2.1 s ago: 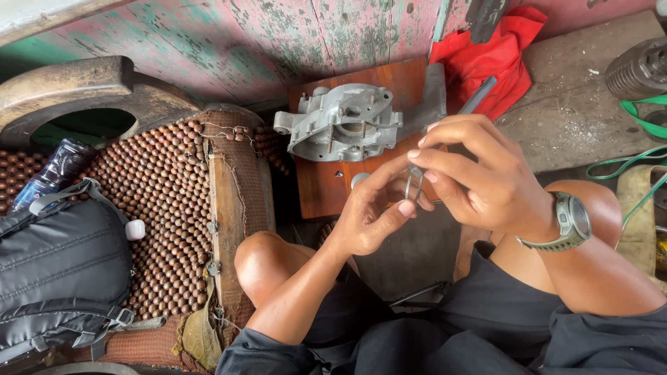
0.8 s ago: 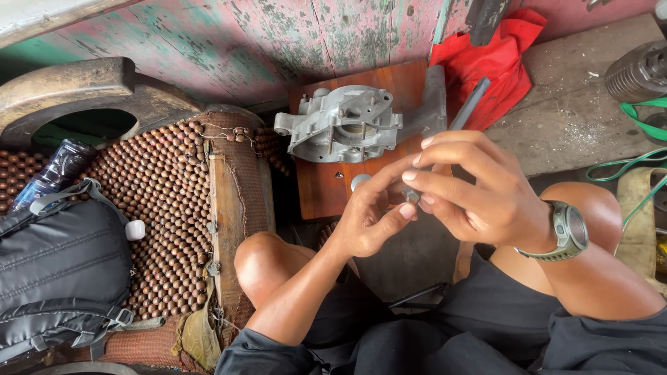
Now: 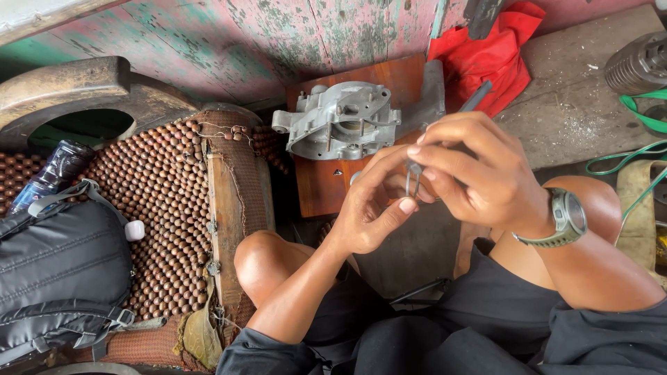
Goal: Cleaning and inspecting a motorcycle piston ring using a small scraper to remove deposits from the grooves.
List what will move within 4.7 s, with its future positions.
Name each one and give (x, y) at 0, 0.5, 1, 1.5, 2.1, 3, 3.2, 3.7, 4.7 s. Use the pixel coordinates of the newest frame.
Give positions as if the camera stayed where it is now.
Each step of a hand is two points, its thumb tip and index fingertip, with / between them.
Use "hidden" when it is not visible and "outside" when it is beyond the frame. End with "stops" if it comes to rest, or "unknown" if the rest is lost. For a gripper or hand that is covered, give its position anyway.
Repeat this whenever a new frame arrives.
long gray metal scraper file: (453, 120) (453, 138) (453, 158) (455, 158) (455, 159) (455, 161) stops
left hand: (414, 200)/(417, 148) (418, 196)/(415, 139) (419, 192)/(412, 136) (419, 196)/(411, 140) (419, 196)/(407, 141) (421, 196)/(404, 136) (423, 197)/(407, 135) stops

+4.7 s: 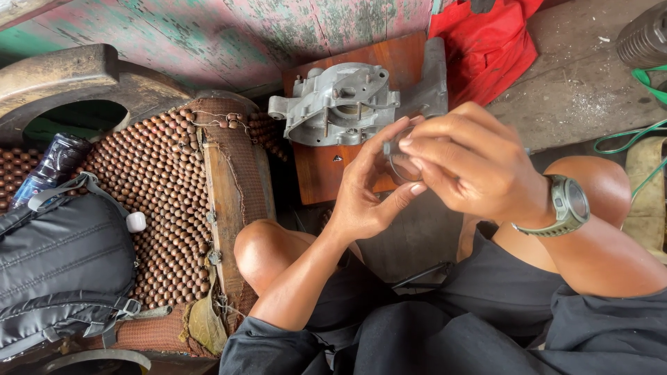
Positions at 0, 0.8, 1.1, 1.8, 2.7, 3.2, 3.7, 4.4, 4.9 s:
left hand: (423, 185)/(406, 121) (423, 186)/(400, 124) (424, 188)/(399, 133) (422, 186)/(397, 134) (422, 188)/(399, 136) (425, 191)/(403, 135) stops

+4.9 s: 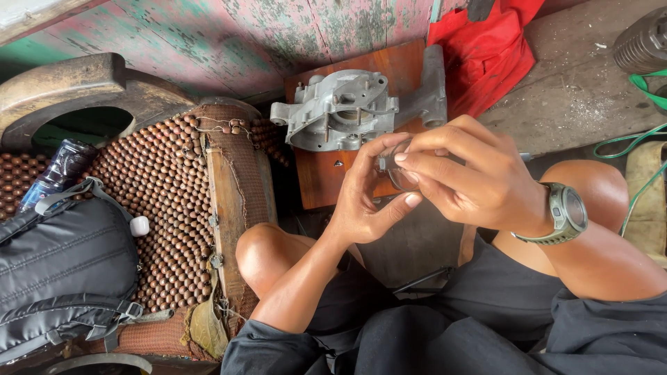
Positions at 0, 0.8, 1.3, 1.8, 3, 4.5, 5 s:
long gray metal scraper file: (454, 160) (461, 148) (457, 157) (460, 150) stops
right hand: (412, 161)/(407, 162) (420, 147)/(413, 149) (414, 158)/(409, 159) (417, 153)/(412, 155) (419, 147)/(412, 147) (418, 151)/(411, 150) (419, 152)/(412, 151)

